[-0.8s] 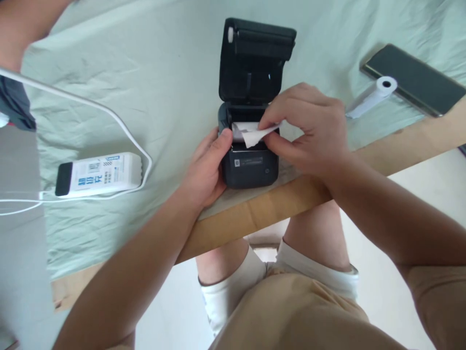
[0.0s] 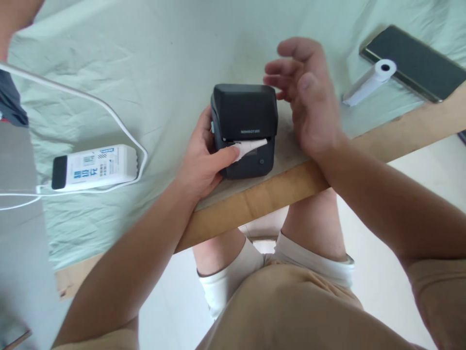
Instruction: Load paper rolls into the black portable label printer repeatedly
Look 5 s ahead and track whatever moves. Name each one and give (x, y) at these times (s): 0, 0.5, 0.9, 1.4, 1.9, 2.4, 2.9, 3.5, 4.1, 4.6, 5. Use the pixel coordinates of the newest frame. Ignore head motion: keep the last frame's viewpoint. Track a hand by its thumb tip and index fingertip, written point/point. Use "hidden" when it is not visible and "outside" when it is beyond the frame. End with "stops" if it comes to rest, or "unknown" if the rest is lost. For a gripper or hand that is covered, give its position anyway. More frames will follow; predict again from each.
paper roll with wide black core: hidden hidden hidden hidden hidden hidden hidden (246, 124) (248, 130) (324, 112) (294, 110)
left hand: (248, 144)/(233, 114) (234, 125)/(236, 118) (217, 103)/(247, 121) (207, 112)/(232, 120) (206, 108)/(233, 115) (211, 112)/(235, 117) (206, 112)/(230, 115) (210, 114)/(230, 118) stops

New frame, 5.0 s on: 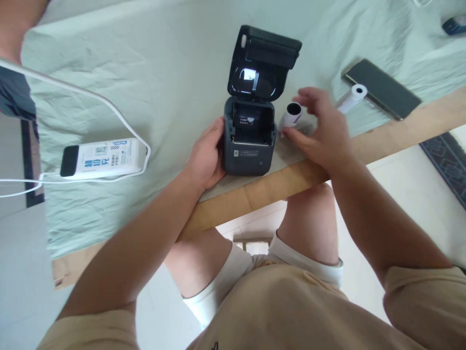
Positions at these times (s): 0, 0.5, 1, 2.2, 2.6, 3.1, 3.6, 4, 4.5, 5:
paper roll with narrow core: (351, 100) (352, 100) (361, 90) (256, 137) (256, 137) hidden hidden hidden hidden hidden
left hand: (222, 117)/(239, 122) (222, 114)/(239, 120) (240, 120)/(246, 124) (257, 157)/(242, 118) (254, 158)/(242, 118) (257, 143)/(243, 120) (250, 134)/(242, 124) (227, 105)/(245, 119) (222, 118)/(235, 124) (225, 117)/(243, 124)
right hand: (289, 132)/(297, 99) (335, 111)/(346, 85) (335, 109)/(379, 62) (285, 132)/(304, 89) (289, 132)/(311, 81) (266, 138)/(288, 151) (257, 135)/(278, 160) (262, 132)/(277, 158) (253, 144)/(287, 144) (256, 146)/(283, 138)

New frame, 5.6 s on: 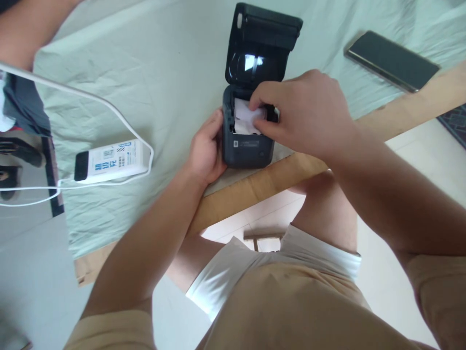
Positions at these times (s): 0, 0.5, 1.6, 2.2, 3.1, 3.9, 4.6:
paper roll with wide black core: (293, 97) (293, 97) (293, 97) (295, 95) (250, 118) hidden hidden
paper roll with narrow core: (249, 112) (249, 119) (335, 73) stops
left hand: (222, 108)/(238, 112) (222, 109)/(238, 112) (218, 107)/(239, 110) (221, 108)/(241, 110) (229, 102)/(250, 111) (252, 133)/(240, 102) (216, 99)/(247, 107)
right hand: (262, 119)/(259, 112) (260, 114)/(247, 115) (330, 89)/(327, 46) (281, 108)/(292, 81) (256, 119)/(252, 124) unknown

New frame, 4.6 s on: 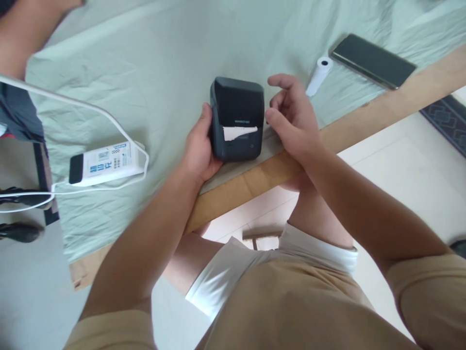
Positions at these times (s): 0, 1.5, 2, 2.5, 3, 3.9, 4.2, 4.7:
paper roll with wide black core: hidden (298, 116) (286, 106) (289, 103) stops
paper roll with narrow core: (319, 76) (319, 76) (319, 76) (322, 73) (303, 94) (255, 150) (260, 119) (248, 101)
left hand: (208, 99)/(238, 106) (214, 100)/(238, 112) stops
right hand: (261, 108)/(260, 81) (296, 116)/(299, 101) (278, 124)/(282, 91) (310, 89)/(327, 52) unknown

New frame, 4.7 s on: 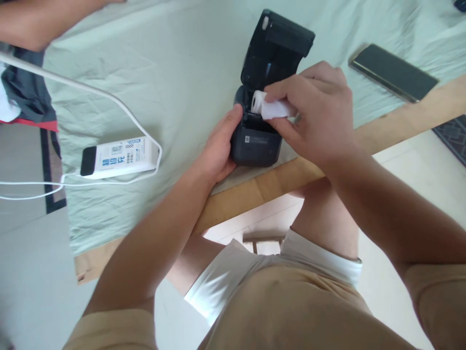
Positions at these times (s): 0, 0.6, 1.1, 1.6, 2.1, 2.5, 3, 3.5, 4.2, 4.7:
paper roll with narrow core: (269, 105) (259, 120) (263, 125) stops
left hand: (237, 102)/(256, 112) (242, 105)/(254, 116) (263, 136)/(250, 107) (262, 136)/(248, 105) (257, 125)/(253, 116) (259, 127)/(254, 116) (260, 126)/(255, 116) (256, 125)/(257, 117) (265, 124)/(262, 120) (263, 116)/(269, 118)
right hand: (270, 109)/(265, 108) (267, 124)/(259, 128) (299, 121)/(306, 81) (296, 130)/(297, 151) (270, 126)/(292, 149) (289, 117)/(291, 149) (288, 121)/(293, 150) (290, 122)/(295, 150) (290, 125)/(294, 144) (283, 125)/(298, 144)

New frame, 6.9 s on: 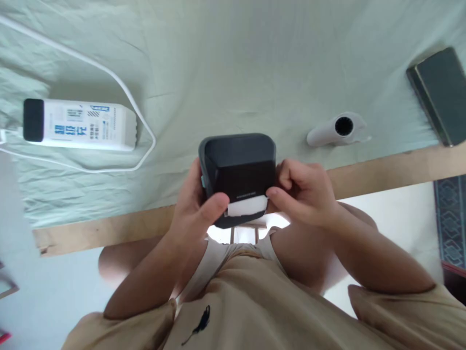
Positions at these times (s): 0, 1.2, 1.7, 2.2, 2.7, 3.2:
black portable label printer: (239, 179) (242, 168) (244, 172) (239, 174) stops
paper roll with wide black core: (331, 131) (331, 131) (331, 131) (331, 131) (334, 130) (306, 183)
paper roll with narrow core: hidden (245, 171) (259, 181) (403, 104) (406, 96) (406, 96)
left hand: (226, 190)/(223, 152) (224, 169)/(226, 154) (227, 176)/(231, 156) (221, 176)/(229, 156) stops
right hand: (262, 191)/(295, 195) (279, 143)/(294, 157) (263, 190)/(254, 167) (346, 112)/(338, 102) (314, 144)/(332, 110) (282, 183)/(284, 167)

